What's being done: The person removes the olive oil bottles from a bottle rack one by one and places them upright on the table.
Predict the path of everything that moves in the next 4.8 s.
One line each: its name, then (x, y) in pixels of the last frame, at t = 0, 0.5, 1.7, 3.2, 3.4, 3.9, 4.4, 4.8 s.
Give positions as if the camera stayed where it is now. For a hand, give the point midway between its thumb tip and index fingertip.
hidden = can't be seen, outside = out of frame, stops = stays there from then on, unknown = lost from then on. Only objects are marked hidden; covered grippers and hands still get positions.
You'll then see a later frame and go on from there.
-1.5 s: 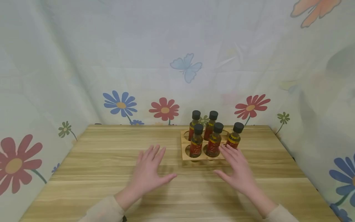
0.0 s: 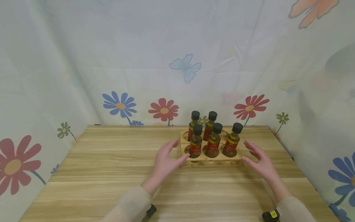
olive oil bottle with red label: (196, 143) (196, 143) (196, 143) (193, 139) (189, 135) (172, 132) (160, 135) (156, 136)
left hand: (181, 145) (187, 140) (195, 131) (190, 124) (185, 120) (168, 116) (156, 120) (153, 121)

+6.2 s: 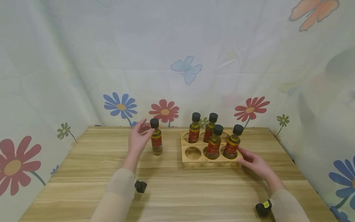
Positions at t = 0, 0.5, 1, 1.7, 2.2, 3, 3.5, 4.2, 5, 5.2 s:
left hand: (148, 124) (145, 126) (152, 128) (177, 139) (197, 141) (210, 132) (214, 130) (215, 129) (214, 125) (212, 121)

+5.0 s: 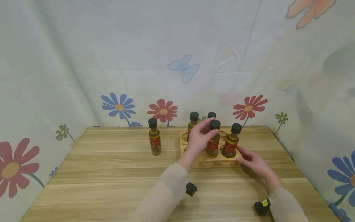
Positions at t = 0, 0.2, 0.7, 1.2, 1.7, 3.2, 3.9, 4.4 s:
olive oil bottle with red label: (213, 139) (212, 137) (206, 137) (193, 140) (178, 140) (143, 139) stops
left hand: (212, 124) (211, 120) (203, 120) (189, 122) (174, 123) (138, 122) stops

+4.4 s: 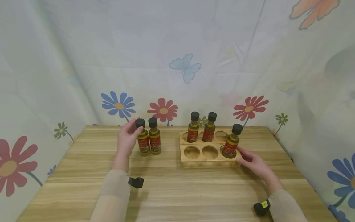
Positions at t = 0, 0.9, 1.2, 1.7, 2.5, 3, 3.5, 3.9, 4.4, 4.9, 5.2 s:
left hand: (139, 122) (136, 121) (134, 121) (131, 121) (145, 127) (164, 135) (184, 146) (196, 149) (209, 145) (218, 141) (224, 137)

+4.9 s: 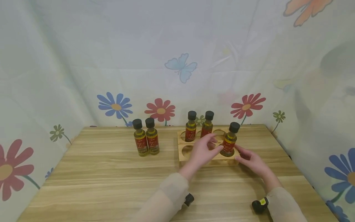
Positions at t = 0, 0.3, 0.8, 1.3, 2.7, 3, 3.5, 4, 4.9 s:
olive oil bottle with red label: (229, 141) (229, 141) (229, 141) (229, 141) (230, 142) (229, 141) (228, 136) (213, 134) (180, 132)
left hand: (216, 140) (221, 135) (226, 129) (228, 127) (229, 130) (228, 129) (226, 121) (209, 117) (175, 116)

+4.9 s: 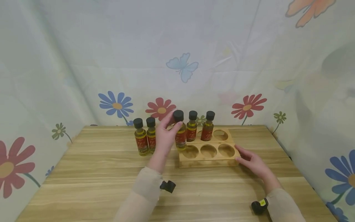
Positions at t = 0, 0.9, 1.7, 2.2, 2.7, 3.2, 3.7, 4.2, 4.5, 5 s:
olive oil bottle with red label: (180, 132) (161, 140) (154, 145) (152, 145) stops
left hand: (176, 116) (158, 123) (151, 130) (149, 130) (148, 130) (148, 130) (142, 128) (145, 121) (152, 117) (168, 116)

